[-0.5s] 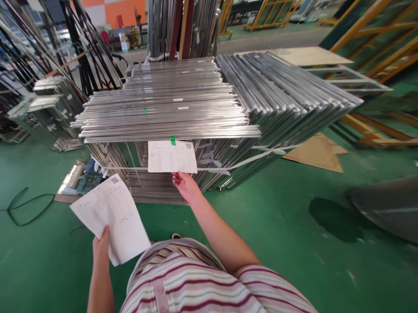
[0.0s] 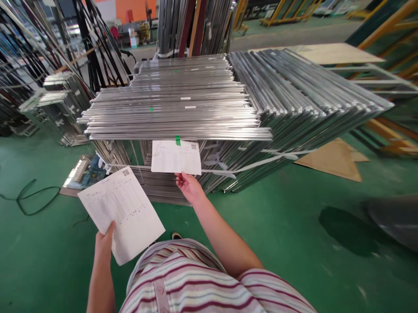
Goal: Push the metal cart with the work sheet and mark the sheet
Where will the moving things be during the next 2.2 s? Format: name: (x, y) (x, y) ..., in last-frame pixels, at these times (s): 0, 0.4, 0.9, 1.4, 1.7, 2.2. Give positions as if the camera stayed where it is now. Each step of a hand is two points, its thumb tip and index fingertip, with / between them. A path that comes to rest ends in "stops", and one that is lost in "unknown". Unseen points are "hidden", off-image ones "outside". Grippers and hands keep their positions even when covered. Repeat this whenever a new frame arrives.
white printed work sheet: (122, 214) (126, 212) (130, 213) (130, 215) (130, 218) (128, 219)
left hand: (115, 221)/(112, 219) (117, 218)/(114, 215) (122, 219)/(119, 216) (119, 223)/(117, 220) (117, 229)/(116, 225) (118, 229)/(116, 226)

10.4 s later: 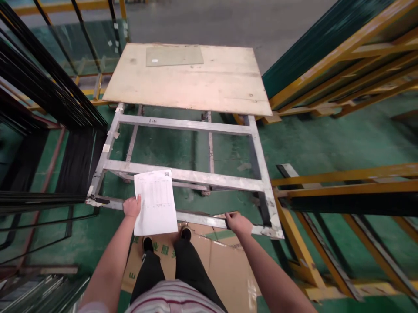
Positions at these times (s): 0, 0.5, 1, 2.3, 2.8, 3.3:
white printed work sheet: (155, 203) (163, 219) (172, 221) (206, 179) (201, 154) (191, 124)
metal cart with plywood top: (185, 135) (196, 152) (200, 161) (221, 126) (213, 101) (200, 72)
left hand: (139, 196)/(135, 203) (149, 214)/(145, 219) (160, 220)/(155, 224) (198, 179)/(193, 184) (194, 150)/(189, 157) (182, 119)/(179, 127)
right hand: (226, 213)/(230, 221) (238, 229)/(241, 236) (243, 231)/(245, 235) (257, 171)/(258, 174) (250, 141)/(251, 146) (234, 114)/(235, 120)

